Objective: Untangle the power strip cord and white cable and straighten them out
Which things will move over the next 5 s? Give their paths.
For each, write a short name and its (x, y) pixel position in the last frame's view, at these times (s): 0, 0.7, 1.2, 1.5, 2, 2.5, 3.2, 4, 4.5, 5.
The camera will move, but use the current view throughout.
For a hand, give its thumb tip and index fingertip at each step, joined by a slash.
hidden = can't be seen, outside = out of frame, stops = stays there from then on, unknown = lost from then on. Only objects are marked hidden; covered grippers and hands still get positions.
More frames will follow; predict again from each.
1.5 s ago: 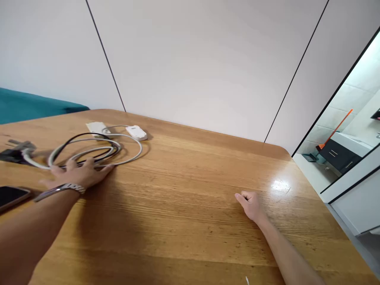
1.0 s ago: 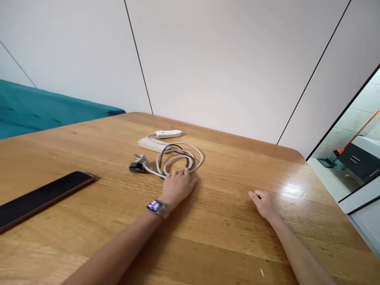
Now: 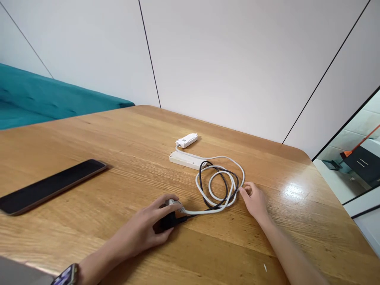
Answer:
cream power strip with black cord: (187, 160) (186, 159) (188, 160) (187, 161) (188, 160) (187, 160) (185, 162) (187, 170) (199, 169) (195, 167)
left hand: (168, 224)/(182, 211) (177, 199)/(186, 187) (196, 193)/(198, 183) (223, 188)/(224, 173) (226, 195)/(234, 174) (229, 217)/(234, 189) (211, 159)/(192, 132) (253, 160)/(257, 159) (277, 223)/(291, 212) (246, 201)/(256, 185)
right hand: (241, 188)/(242, 186) (228, 179)/(230, 180) (226, 170)/(226, 166) (225, 178)/(219, 173) (239, 191)/(231, 177) (242, 192)/(237, 177) (201, 111)/(173, 86) (281, 195)/(267, 174) (270, 212)/(263, 196) outside

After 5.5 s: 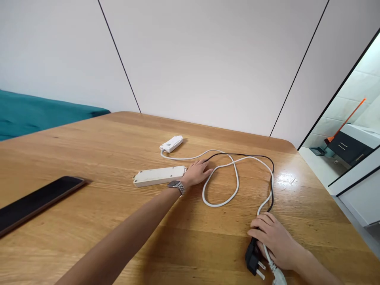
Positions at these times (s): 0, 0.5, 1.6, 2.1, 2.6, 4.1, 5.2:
cream power strip with black cord: (160, 176) (163, 177) (161, 176) (164, 175) (195, 178) (186, 181) (208, 183)
left hand: (212, 170)/(211, 163) (214, 168)/(213, 161) (195, 197)/(202, 177) (185, 177)/(184, 166) (215, 185)/(215, 173) unknown
right hand: (262, 242)/(249, 238) (267, 256)/(278, 258) (252, 242)/(261, 257) (307, 205)/(313, 214) (322, 135)/(311, 132) (238, 171)/(246, 181) (231, 177)/(236, 186)

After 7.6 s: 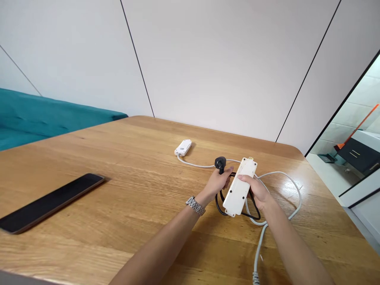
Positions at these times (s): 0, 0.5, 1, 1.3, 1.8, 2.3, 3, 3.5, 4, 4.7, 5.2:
cream power strip with black cord: (239, 187) (241, 191) (245, 192) (308, 167) (313, 188) (313, 192) (312, 194) stops
left hand: (235, 166)/(227, 179) (243, 163)/(241, 177) (248, 154)/(251, 172) (236, 166)/(238, 172) (219, 182)/(217, 190) (221, 185)/(219, 193) (227, 195)/(225, 199) (236, 220)/(234, 224) (242, 238)/(238, 233) (254, 250)/(256, 253) (156, 136)/(155, 152)
right hand: (238, 177)/(236, 179) (241, 180)/(235, 182) (246, 178)/(242, 177) (306, 157)/(301, 158) (305, 179)/(310, 186) (308, 181)/(311, 183) (315, 177)/(318, 176) (281, 202)/(286, 214) (290, 202)/(288, 214) (287, 200)/(286, 208) (264, 207)/(266, 211)

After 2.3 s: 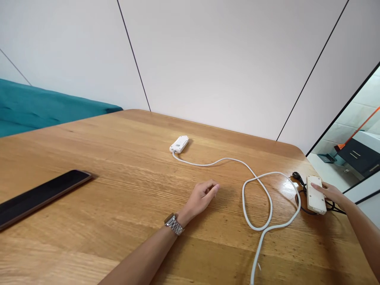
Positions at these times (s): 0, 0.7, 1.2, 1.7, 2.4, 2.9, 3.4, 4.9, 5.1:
white power strip with white cable: (179, 144) (179, 144) (179, 144) (179, 145) (179, 145) (180, 145) (179, 144) (186, 148) (187, 148)
left hand: (218, 186)/(216, 194) (224, 196)/(223, 201) (233, 224)/(231, 228) (239, 243)/(235, 238) (253, 263)/(255, 264) (145, 132)/(142, 149) unknown
right hand: (310, 183)/(313, 185) (319, 179)/(322, 179) (282, 206)/(287, 219) (292, 207)/(290, 219) (289, 204)/(287, 213) (264, 211)/(266, 215) (257, 155)/(259, 169) (232, 195)/(244, 200) (247, 167)/(247, 176)

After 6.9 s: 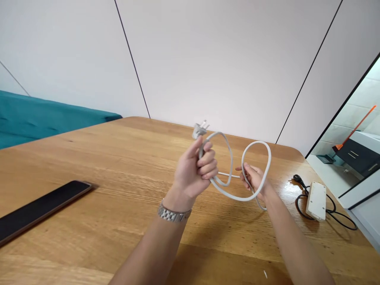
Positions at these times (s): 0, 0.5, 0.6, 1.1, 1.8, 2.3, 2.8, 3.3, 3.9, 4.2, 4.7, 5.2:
white power strip with white cable: (203, 156) (207, 158) (207, 159) (200, 158) (203, 157) (210, 157) (249, 153) (265, 175) (262, 200) (253, 190) (258, 177) (254, 182)
left hand: (202, 138)/(203, 152) (55, 103)/(64, 109) (28, 94)/(34, 102) (81, 119)/(85, 141) (231, 150)/(222, 156) (165, 123)/(159, 161) (101, 119)/(96, 168) (227, 147)/(219, 168) (206, 140)/(194, 158) (192, 145)/(187, 165) (212, 165)/(207, 171) (214, 168)/(211, 169)
right hand: (243, 164)/(238, 171) (246, 174)/(247, 179) (244, 182)/(248, 187) (246, 168)/(249, 178) (216, 197)/(219, 206) (231, 208)/(240, 210) (244, 180)/(250, 185) (246, 164)/(241, 169) (224, 194)/(230, 198) (238, 199)/(242, 192) (227, 188)/(230, 175) (225, 192)/(228, 183)

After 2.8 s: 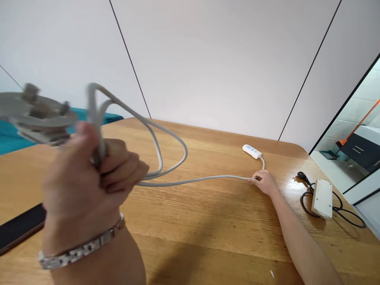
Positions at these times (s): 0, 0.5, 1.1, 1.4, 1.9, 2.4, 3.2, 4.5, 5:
white power strip with white cable: (252, 151) (270, 173) (267, 198) (257, 189) (261, 175) (257, 180) (237, 180) (245, 183) (248, 179)
left hand: (93, 119)/(93, 172) (229, 146)/(222, 167) (207, 138)/(196, 158) (193, 144)/(189, 165) (214, 164)/(209, 170) (216, 167)/(213, 168) (226, 174)/(218, 182) (218, 176)/(227, 169) (213, 181)/(221, 173)
right hand: (247, 178)/(254, 183) (249, 162)/(244, 167) (227, 193)/(233, 197) (242, 198)/(246, 190) (230, 187)/(233, 173) (229, 190)/(231, 181) (218, 204)/(217, 200) (225, 202)/(220, 203) (230, 218)/(227, 186)

